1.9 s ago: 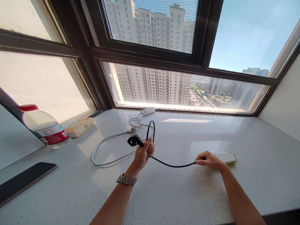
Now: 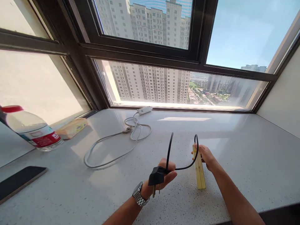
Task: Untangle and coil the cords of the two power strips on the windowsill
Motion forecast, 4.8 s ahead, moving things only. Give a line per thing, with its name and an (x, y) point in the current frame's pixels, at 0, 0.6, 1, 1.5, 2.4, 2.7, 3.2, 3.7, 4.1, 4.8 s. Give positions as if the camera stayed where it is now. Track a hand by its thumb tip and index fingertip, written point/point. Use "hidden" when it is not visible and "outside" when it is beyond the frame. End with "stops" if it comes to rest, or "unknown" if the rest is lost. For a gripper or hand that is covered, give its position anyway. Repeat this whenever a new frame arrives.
yellowed power strip with black cord: (199, 167) (207, 163) (198, 171) (208, 162) (210, 160) (205, 163) (199, 169) (196, 180) (198, 185) (198, 191)
left hand: (177, 172)/(165, 177) (185, 182)/(172, 181) (190, 187)/(176, 185) (186, 197)/(178, 195) (193, 188)/(182, 187) (191, 178)/(183, 182) (191, 175)/(184, 175) (189, 170)/(186, 171) (190, 176)/(191, 173) unknown
right hand: (194, 144)/(195, 150) (202, 140)/(197, 143) (195, 144)/(191, 147) (208, 138)/(206, 143) (215, 137)/(212, 135) (206, 142)/(203, 137) (197, 154)/(194, 144) (183, 173)/(184, 151) (183, 164)/(186, 156) (183, 174)/(179, 156)

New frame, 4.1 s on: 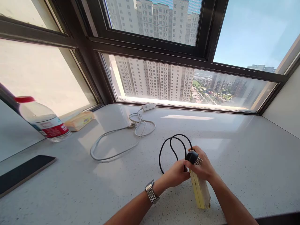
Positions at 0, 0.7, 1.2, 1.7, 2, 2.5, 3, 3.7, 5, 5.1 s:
yellowed power strip with black cord: (200, 184) (201, 190) (200, 180) (207, 193) (208, 195) (206, 182) (205, 179) (200, 176) (194, 166) (194, 167)
right hand: (186, 162)/(189, 154) (186, 173)/(182, 154) (192, 153)/(193, 151) (191, 164)/(181, 163) (189, 159)/(182, 168) (197, 144)/(194, 150) (203, 143)/(200, 147) (204, 144)/(202, 146) (198, 147)/(197, 142) (196, 147)/(196, 144)

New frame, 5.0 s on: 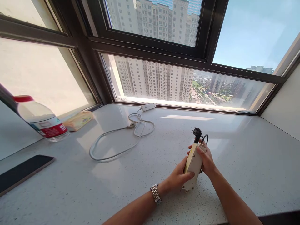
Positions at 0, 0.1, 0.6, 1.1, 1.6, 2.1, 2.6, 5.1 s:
yellowed power strip with black cord: (194, 166) (193, 167) (190, 163) (192, 161) (197, 157) (197, 157) (200, 155) (247, 153)
white power strip with grey cord: (148, 107) (148, 107) (148, 107) (148, 107) (148, 107) (148, 107) (150, 106) (232, 132)
left hand: (195, 174)/(196, 160) (196, 172)/(196, 161) (193, 164)/(192, 159) (187, 156)/(184, 165) (186, 158)/(182, 165) (129, 131)/(122, 127) (129, 133)/(121, 139) unknown
right hand: (198, 147)/(196, 143) (195, 147)/(195, 144) (191, 149)/(189, 147) (191, 147)/(192, 148) (196, 145)/(196, 145) (195, 145)/(195, 146) (199, 144)/(199, 145) (251, 93)/(251, 97)

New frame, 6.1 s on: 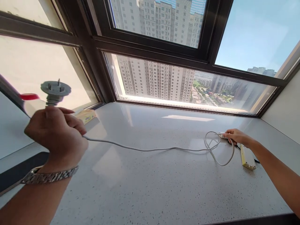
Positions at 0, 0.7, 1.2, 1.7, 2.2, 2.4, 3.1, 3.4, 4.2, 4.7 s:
left hand: (64, 108)/(68, 115) (122, 125)/(123, 130) (141, 134)/(142, 141) (142, 135)/(141, 142) (142, 135)/(142, 142) (142, 135)/(141, 142) (150, 139)/(148, 147) (164, 142)/(163, 148) (203, 136)/(202, 149) (193, 129)/(192, 140)
right hand: (221, 135)/(226, 139) (220, 147)/(223, 152) (222, 146)/(222, 151) (197, 143)/(195, 141) (207, 145)/(204, 143) (208, 142)/(206, 140) (221, 140)/(220, 139) (236, 143)/(232, 145) (207, 140)/(205, 145) (209, 144)/(207, 146)

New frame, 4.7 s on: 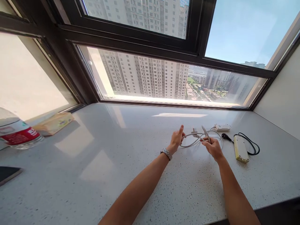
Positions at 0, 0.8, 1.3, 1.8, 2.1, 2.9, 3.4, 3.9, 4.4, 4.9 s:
white power strip with grey cord: (223, 128) (217, 131) stops
left hand: (185, 126)/(185, 139) (201, 171)/(189, 172) (169, 142)/(165, 142) (165, 140)/(162, 140) (162, 142)/(156, 141) (161, 143)/(157, 139) (117, 113)/(121, 121) (178, 144)/(172, 146) (180, 148)/(177, 154) (181, 146)/(179, 151)
right hand: (202, 142)/(201, 143) (242, 98)/(236, 110) (173, 141)/(175, 150) (171, 148)/(169, 152) (180, 141)/(179, 143) (194, 135)/(190, 138) (176, 143)/(179, 151) (182, 143)/(182, 155) (191, 134)/(187, 144) (187, 139)/(182, 143)

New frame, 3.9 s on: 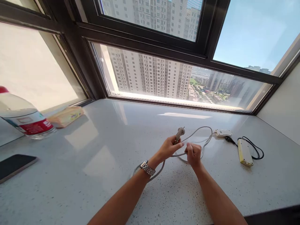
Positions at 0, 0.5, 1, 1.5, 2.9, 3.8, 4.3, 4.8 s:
white power strip with grey cord: (224, 133) (224, 133) (223, 133) (222, 133) (222, 138) (218, 142) (206, 151) (229, 161)
left hand: (184, 142)/(178, 144) (186, 147)/(182, 153) (186, 145)/(183, 150) (141, 119)/(141, 133) (200, 176)/(188, 176) (193, 159)/(188, 164) (160, 123)/(156, 132) (100, 92)/(97, 108)
right hand: (188, 142)/(188, 154) (196, 134)/(192, 144) (193, 139)/(187, 143) (175, 155)/(184, 159) (194, 136)/(190, 138) (204, 133)/(190, 134) (172, 161)/(178, 164) (195, 137)/(198, 146)

